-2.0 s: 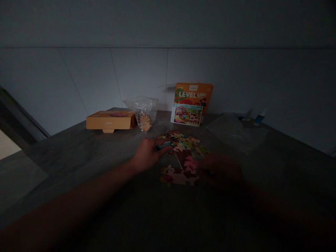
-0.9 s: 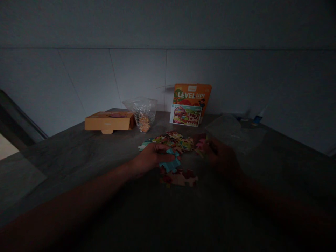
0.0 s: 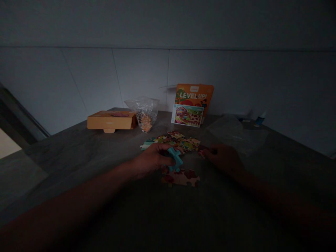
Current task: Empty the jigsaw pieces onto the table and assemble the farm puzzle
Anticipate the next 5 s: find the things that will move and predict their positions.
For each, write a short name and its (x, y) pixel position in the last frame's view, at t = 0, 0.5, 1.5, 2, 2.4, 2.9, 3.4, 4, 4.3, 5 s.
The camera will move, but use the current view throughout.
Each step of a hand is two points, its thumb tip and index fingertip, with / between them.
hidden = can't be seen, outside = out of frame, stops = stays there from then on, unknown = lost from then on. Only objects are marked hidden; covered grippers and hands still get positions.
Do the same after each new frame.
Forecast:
green and orange puzzle piece: hidden hidden (180, 156) (185, 159) (187, 156) (210, 145) (207, 148) (206, 149) hidden hidden
left hand: (178, 165)/(180, 160) (178, 165)/(180, 159) (175, 144)/(188, 156) (181, 155)/(191, 174) (180, 152)/(183, 165) (154, 138)/(154, 135) (157, 144)/(154, 141) (160, 148)/(157, 144) (160, 150)/(162, 146) (164, 151)/(166, 149)
right hand: (204, 151)/(211, 159) (200, 154)/(198, 153) (193, 165)/(194, 162) (194, 163)/(194, 168) (195, 161)/(196, 169) (214, 143)/(212, 150) (210, 149)/(213, 157) (203, 146)/(215, 159) (203, 147)/(215, 159) (198, 156)/(196, 148)

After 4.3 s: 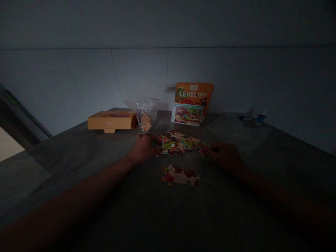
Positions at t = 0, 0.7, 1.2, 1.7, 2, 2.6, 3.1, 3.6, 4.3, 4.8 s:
green and white puzzle piece: hidden (160, 146) (178, 155) (181, 158) (182, 160) (183, 161) (183, 161) (207, 147) hidden hidden
pink and yellow puzzle piece: hidden hidden hidden hidden hidden hidden hidden hidden (170, 145) (184, 162)
left hand: (160, 150)/(162, 145) (164, 150)/(166, 149) (171, 151)/(171, 153) (174, 155)/(179, 153) (175, 162)/(182, 154) (173, 163)/(181, 155) (174, 161)/(181, 153) (162, 146)/(160, 142) (170, 153)/(170, 141) (179, 166)/(183, 157)
right hand: (203, 145)/(215, 158) (198, 154)/(196, 147) (191, 163)/(185, 147) (189, 169)/(184, 152) (190, 170)/(184, 154) (189, 170)/(186, 155) (189, 170)/(188, 157) (203, 149)/(208, 147) (196, 155)/(192, 143) (194, 167)/(189, 166)

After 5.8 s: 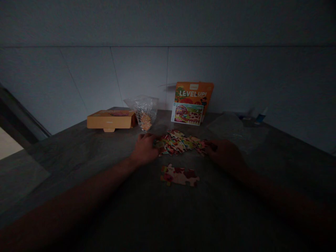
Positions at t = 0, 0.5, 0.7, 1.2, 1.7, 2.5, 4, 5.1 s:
puzzle piece with white fence: hidden (163, 146) (169, 144) (178, 155) (184, 154) (206, 146) hidden hidden
left hand: (161, 148)/(161, 140) (166, 153)/(165, 140) (172, 154)/(174, 139) (174, 151)/(177, 143) (176, 156)/(179, 158) (162, 149)/(159, 140) (168, 153)/(170, 142) (177, 161)/(181, 146)
right hand: (207, 144)/(205, 143) (205, 147)/(203, 145) (201, 154)/(192, 142) (197, 171)/(184, 156) (197, 160)/(189, 148) (211, 144)/(209, 141) (203, 148)/(199, 148) (189, 166)/(184, 147)

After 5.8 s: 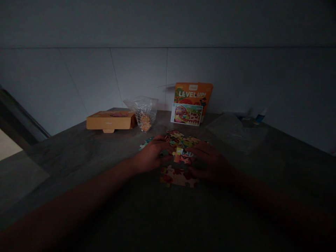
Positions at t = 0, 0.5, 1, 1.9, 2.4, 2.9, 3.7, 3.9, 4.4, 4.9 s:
multicolored orange and red puzzle piece: (183, 155) (182, 155) (183, 157) (185, 152) (205, 145) hidden hidden hidden hidden hidden
mint green puzzle piece: (169, 155) (169, 155) (169, 155) (169, 155) (169, 155) (168, 152) (191, 141) (199, 142) (205, 137) (202, 137)
teal and white puzzle piece: hidden hidden hidden hidden hidden hidden (165, 148) (165, 148) (164, 148) (162, 138)
left hand: (171, 158)/(173, 155) (172, 157)/(173, 155) (173, 159)/(174, 156) (171, 152)/(174, 147) (170, 162)/(165, 146) (167, 157)/(169, 143) (162, 144)/(165, 141) (161, 148)/(159, 139) (164, 153)/(160, 143) (157, 139)/(156, 137)
right hand: (190, 166)/(185, 150) (189, 167)/(185, 150) (189, 169)/(186, 153) (190, 164)/(189, 149) (200, 144)/(205, 140) (197, 151)/(192, 142) (197, 153)/(191, 143) (200, 147)/(201, 141) stops

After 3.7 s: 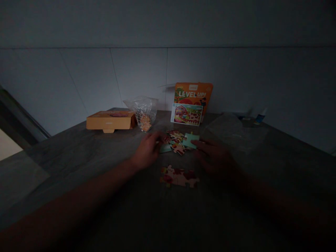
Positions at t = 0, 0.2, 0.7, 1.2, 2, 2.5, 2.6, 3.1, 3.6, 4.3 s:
mint green puzzle piece: (191, 141) (199, 142) (205, 137) (202, 137) (198, 138) (197, 142) (197, 142) hidden hidden hidden
teal and white puzzle piece: (165, 148) (165, 148) (164, 148) (162, 138) hidden hidden hidden (169, 147) (181, 150) (201, 141)
left hand: (162, 144)/(165, 141) (161, 148)/(159, 139) (164, 153)/(160, 143) (157, 139)/(156, 137) (161, 148)/(155, 139) (155, 151)/(147, 147) (152, 150)/(147, 146) (170, 156)/(176, 131) (171, 159)/(180, 135) (158, 149)/(155, 140)
right hand: (197, 153)/(191, 143) (200, 147)/(201, 141) (199, 149)/(202, 143) (199, 149)/(201, 142) (199, 148)/(202, 135) (198, 149)/(201, 143) (198, 150)/(202, 143) (194, 161)/(187, 144) (191, 167)/(183, 151) (202, 147)/(204, 138)

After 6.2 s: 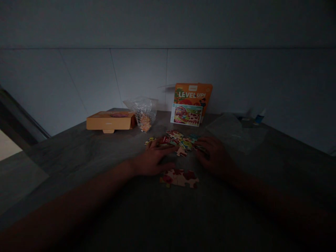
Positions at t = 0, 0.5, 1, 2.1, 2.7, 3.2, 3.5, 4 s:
cow-patterned puzzle piece: (181, 150) (181, 151) (178, 150) (179, 142) (197, 154) (197, 168) (199, 169) (198, 166)
left hand: (173, 166)/(179, 148) (173, 167)/(180, 151) (173, 160)/(176, 149) (166, 152)/(175, 142) (175, 167)/(183, 158) (172, 183)/(183, 178) (172, 183)/(182, 175) (172, 183)/(182, 175)
right hand: (197, 152)/(194, 145) (193, 161)/(185, 153) (193, 161)/(184, 153) (194, 165)/(184, 147) (203, 152)/(198, 150) (198, 161)/(191, 161) (197, 164)/(193, 165) (196, 158)/(196, 162)

